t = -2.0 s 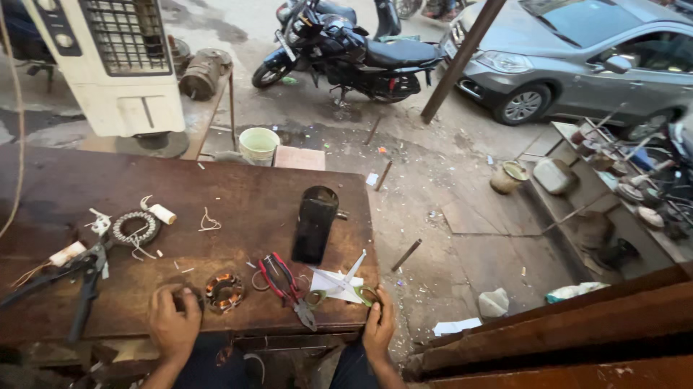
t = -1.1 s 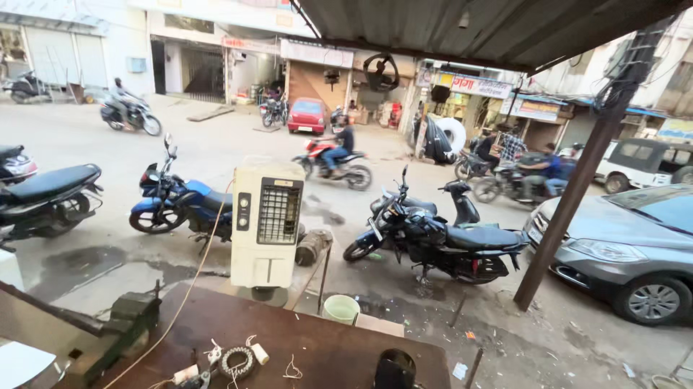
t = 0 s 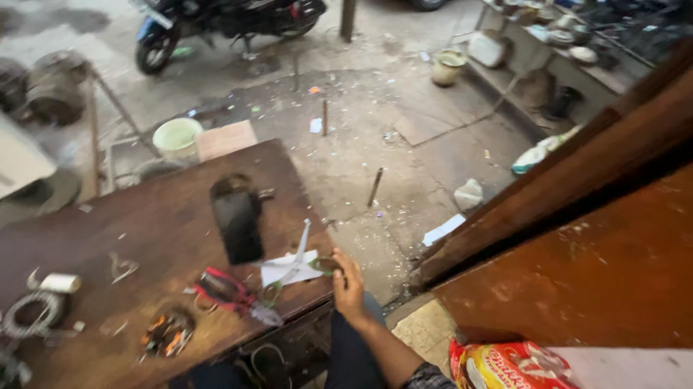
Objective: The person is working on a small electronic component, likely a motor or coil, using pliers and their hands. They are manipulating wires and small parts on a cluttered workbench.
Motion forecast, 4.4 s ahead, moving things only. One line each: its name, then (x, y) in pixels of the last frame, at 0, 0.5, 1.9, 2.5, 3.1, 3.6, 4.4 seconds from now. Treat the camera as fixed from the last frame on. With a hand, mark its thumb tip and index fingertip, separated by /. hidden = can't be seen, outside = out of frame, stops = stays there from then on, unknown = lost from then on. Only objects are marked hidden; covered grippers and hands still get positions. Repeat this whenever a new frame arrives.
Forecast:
thin copper wire: outside outside outside outside (227, 378) (241, 374) (218, 385)
left hand: (215, 346)/(202, 347) outside outside outside/(228, 382) outside/(216, 376) (246, 385)/(238, 373) (206, 382)/(222, 366)
right hand: (338, 271)/(336, 257) (285, 316)/(284, 306) (283, 373)/(270, 369) (277, 376)/(266, 364) (296, 352)/(288, 349) (320, 333)/(298, 322) (287, 355)/(283, 319)

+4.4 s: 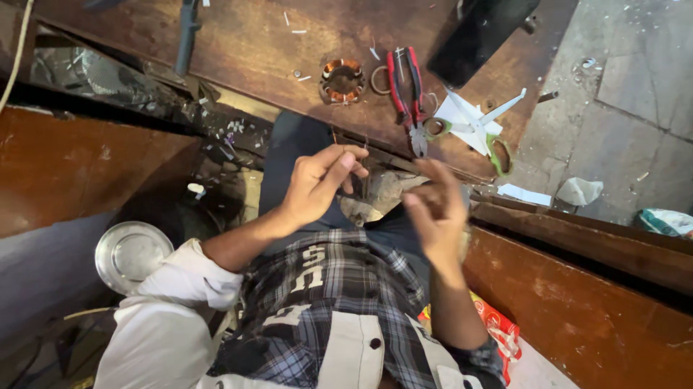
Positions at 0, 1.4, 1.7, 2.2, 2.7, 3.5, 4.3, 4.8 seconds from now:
thin copper wire: (363, 173) (361, 158) (360, 159) (360, 156) (363, 157) (364, 158) (367, 167) (386, 172)
left hand: (349, 159)/(363, 155) (355, 169)/(355, 152) (353, 163)/(357, 153) (349, 157)/(352, 156) (357, 164)/(357, 158) (359, 163)/(360, 161) (364, 170)/(363, 165) (364, 174)/(364, 168)
right hand: (414, 194)/(435, 162) (364, 161)/(368, 153) (362, 165)/(366, 156) (366, 165)/(369, 156) (370, 166)/(371, 158) (489, 165)/(471, 149) (517, 180)/(558, 165) (428, 172)/(435, 155)

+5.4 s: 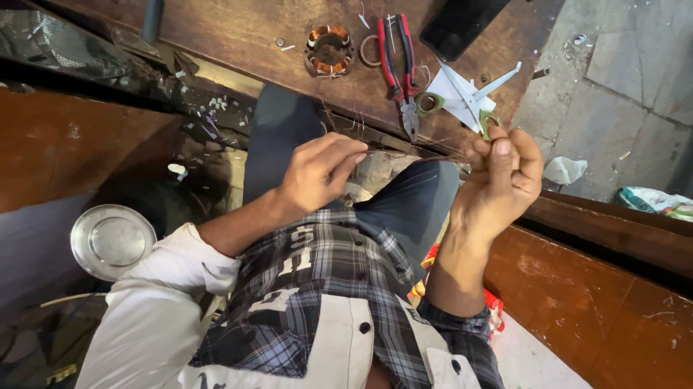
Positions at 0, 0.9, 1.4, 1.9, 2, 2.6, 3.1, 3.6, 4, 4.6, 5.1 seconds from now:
thin copper wire: (395, 152) (372, 132) (372, 138) (360, 152) (359, 152) (371, 152) (371, 154) (377, 149) (374, 150) (364, 152) (363, 164)
left hand: (361, 155)/(362, 146) (351, 145)/(352, 135) (354, 147)/(353, 140) (365, 163)/(371, 146) (367, 161)/(371, 146) (361, 142)/(361, 137) (362, 148)/(364, 142) (366, 145)/(363, 141) (366, 141)/(362, 138) (362, 139)/(356, 138) (350, 163)/(341, 148)
right hand: (504, 145)/(516, 135) (481, 130)/(489, 116) (499, 132)/(508, 121) (499, 155)/(503, 111) (479, 164)/(484, 118) (396, 168)/(394, 162) (378, 161)/(383, 148) (389, 158)/(392, 153) (382, 159)/(384, 153) (360, 174)/(360, 169) (386, 167)/(388, 165)

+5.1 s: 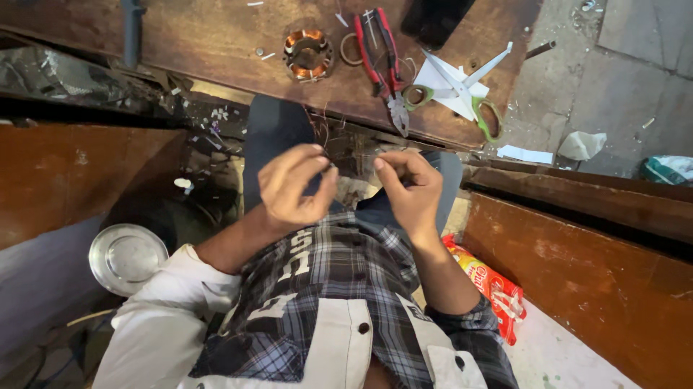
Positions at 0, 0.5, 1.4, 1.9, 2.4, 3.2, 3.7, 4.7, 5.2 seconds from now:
thin copper wire: (352, 162) (375, 168) (358, 167) (375, 167) (400, 182) (406, 164) (415, 170) stops
left hand: (336, 163)/(324, 150) (372, 175)/(376, 155) (341, 156)/(339, 150) (359, 162)/(359, 149) (379, 180)/(384, 176) (379, 155)/(387, 156) (391, 167)/(397, 168) (398, 176)/(398, 174) (396, 173)/(398, 172)
right hand: (379, 162)/(381, 160) (375, 175)/(377, 168) (374, 179)/(381, 173) (386, 179)/(394, 171) (408, 195)/(414, 188) (421, 177)/(423, 171) (436, 176)/(439, 171) (426, 184)/(437, 172) (425, 178)/(433, 169)

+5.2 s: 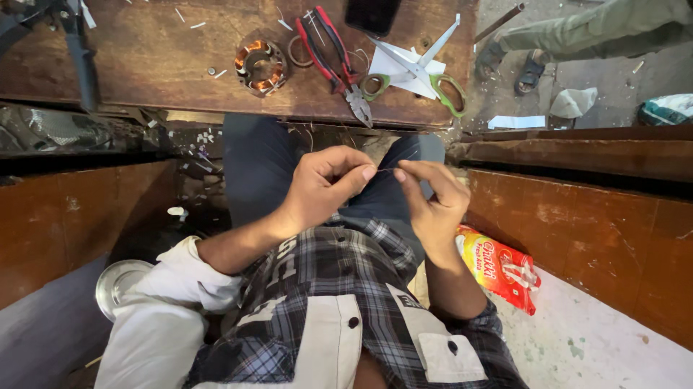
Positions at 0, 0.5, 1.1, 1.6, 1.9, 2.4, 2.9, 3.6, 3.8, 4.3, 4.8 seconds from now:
thin copper wire: (384, 170) (368, 180) (309, 179) (328, 174) (340, 170) (362, 164) (378, 163) (378, 163) (375, 167) (377, 163) (373, 178)
left hand: (368, 173)/(371, 171) (362, 164)/(360, 164) (306, 178)/(304, 179) (298, 174)/(297, 173) (304, 168)/(304, 167) (344, 168)/(344, 167) (360, 167)/(359, 167) (366, 170)/(365, 162) (368, 172)/(367, 166) (369, 168)/(370, 167) (365, 172)/(365, 172)
right hand: (400, 172)/(404, 162) (377, 191)/(381, 183) (605, 209)/(607, 127) (602, 146)/(568, 133) (573, 161)/(527, 150) (574, 90)/(576, 98) (545, 104)/(544, 102) (386, 167)/(388, 154) (383, 166)/(392, 161) (385, 165)/(385, 160) (370, 191)/(374, 183)

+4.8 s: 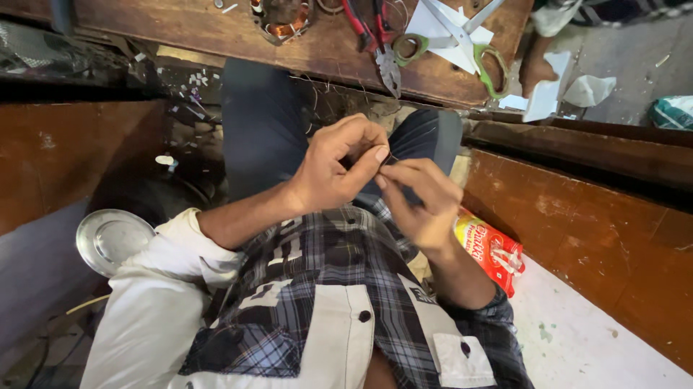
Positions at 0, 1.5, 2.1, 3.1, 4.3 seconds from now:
right hand: (383, 173)/(389, 165) (382, 174)/(385, 168) (384, 166)/(398, 148) (396, 160)/(407, 159) (388, 151)/(404, 137)

